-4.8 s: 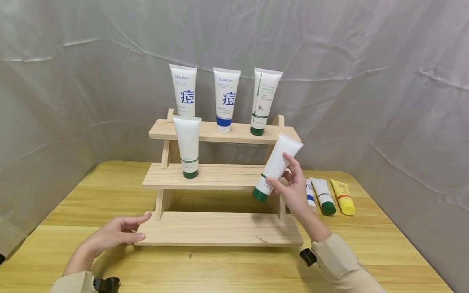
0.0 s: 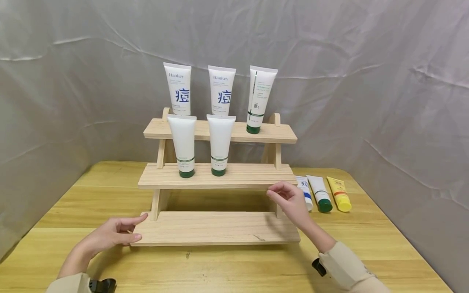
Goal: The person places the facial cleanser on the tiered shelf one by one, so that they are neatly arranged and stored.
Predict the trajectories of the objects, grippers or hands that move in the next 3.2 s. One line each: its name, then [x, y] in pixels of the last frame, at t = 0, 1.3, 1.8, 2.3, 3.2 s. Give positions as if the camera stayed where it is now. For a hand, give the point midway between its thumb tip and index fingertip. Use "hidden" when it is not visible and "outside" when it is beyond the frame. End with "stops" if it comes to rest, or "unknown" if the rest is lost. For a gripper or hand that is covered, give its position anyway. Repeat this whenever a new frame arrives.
right hand: [269, 192] [309, 205] [326, 204] [336, 198] [340, 196]

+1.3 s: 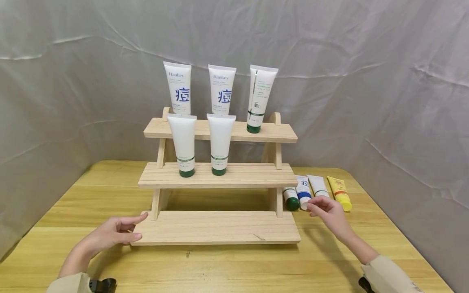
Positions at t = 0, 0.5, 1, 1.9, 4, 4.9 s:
yellow cleanser tube: [339, 193] [339, 193] [339, 193] [339, 193] hidden [349, 186]
right hand: [310, 204] [327, 203] [337, 198] [341, 195] unknown

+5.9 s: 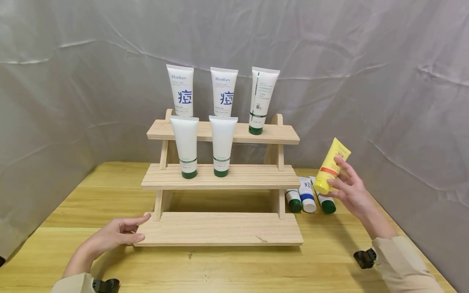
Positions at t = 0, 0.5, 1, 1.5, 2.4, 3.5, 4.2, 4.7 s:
yellow cleanser tube: [331, 166] [320, 159] [308, 156] [289, 152] [265, 148] [260, 149] stops
right hand: [333, 168] [318, 167] [303, 165] [283, 163] [260, 158] [257, 161] [263, 167] [279, 171]

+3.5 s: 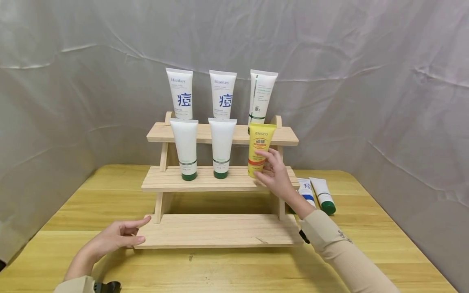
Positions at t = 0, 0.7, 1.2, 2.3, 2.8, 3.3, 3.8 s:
right hand: [256, 163] [263, 168] [279, 172] [305, 191] [312, 194] [321, 194] [325, 194]

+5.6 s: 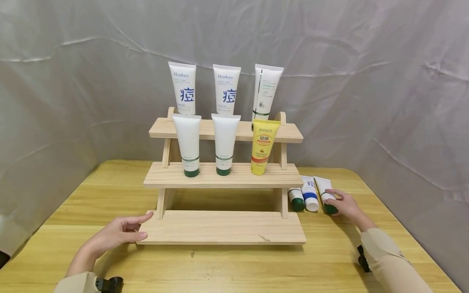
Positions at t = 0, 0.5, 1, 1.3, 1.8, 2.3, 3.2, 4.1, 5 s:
white tube with green cap: [326, 195] [328, 193] [335, 183] [339, 184] [342, 179] [334, 180] [303, 182] [254, 199] [228, 199]
right hand: [325, 195] [325, 192] [333, 184] [331, 184] [338, 178] [334, 180] [302, 193] [254, 208] [226, 208]

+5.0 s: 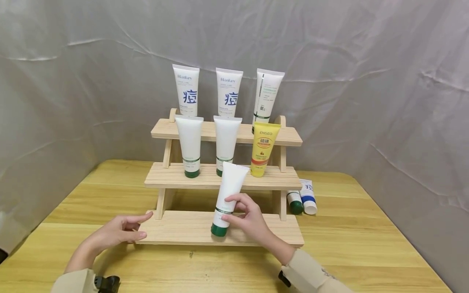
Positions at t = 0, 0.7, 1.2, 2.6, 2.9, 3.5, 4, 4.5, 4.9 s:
white tube with green cap: [228, 199] [207, 199] [191, 199] [180, 201] stops
right hand: [225, 209] [204, 210] [190, 211] [191, 221] [203, 219] [223, 219] [241, 219] [260, 217] [275, 215]

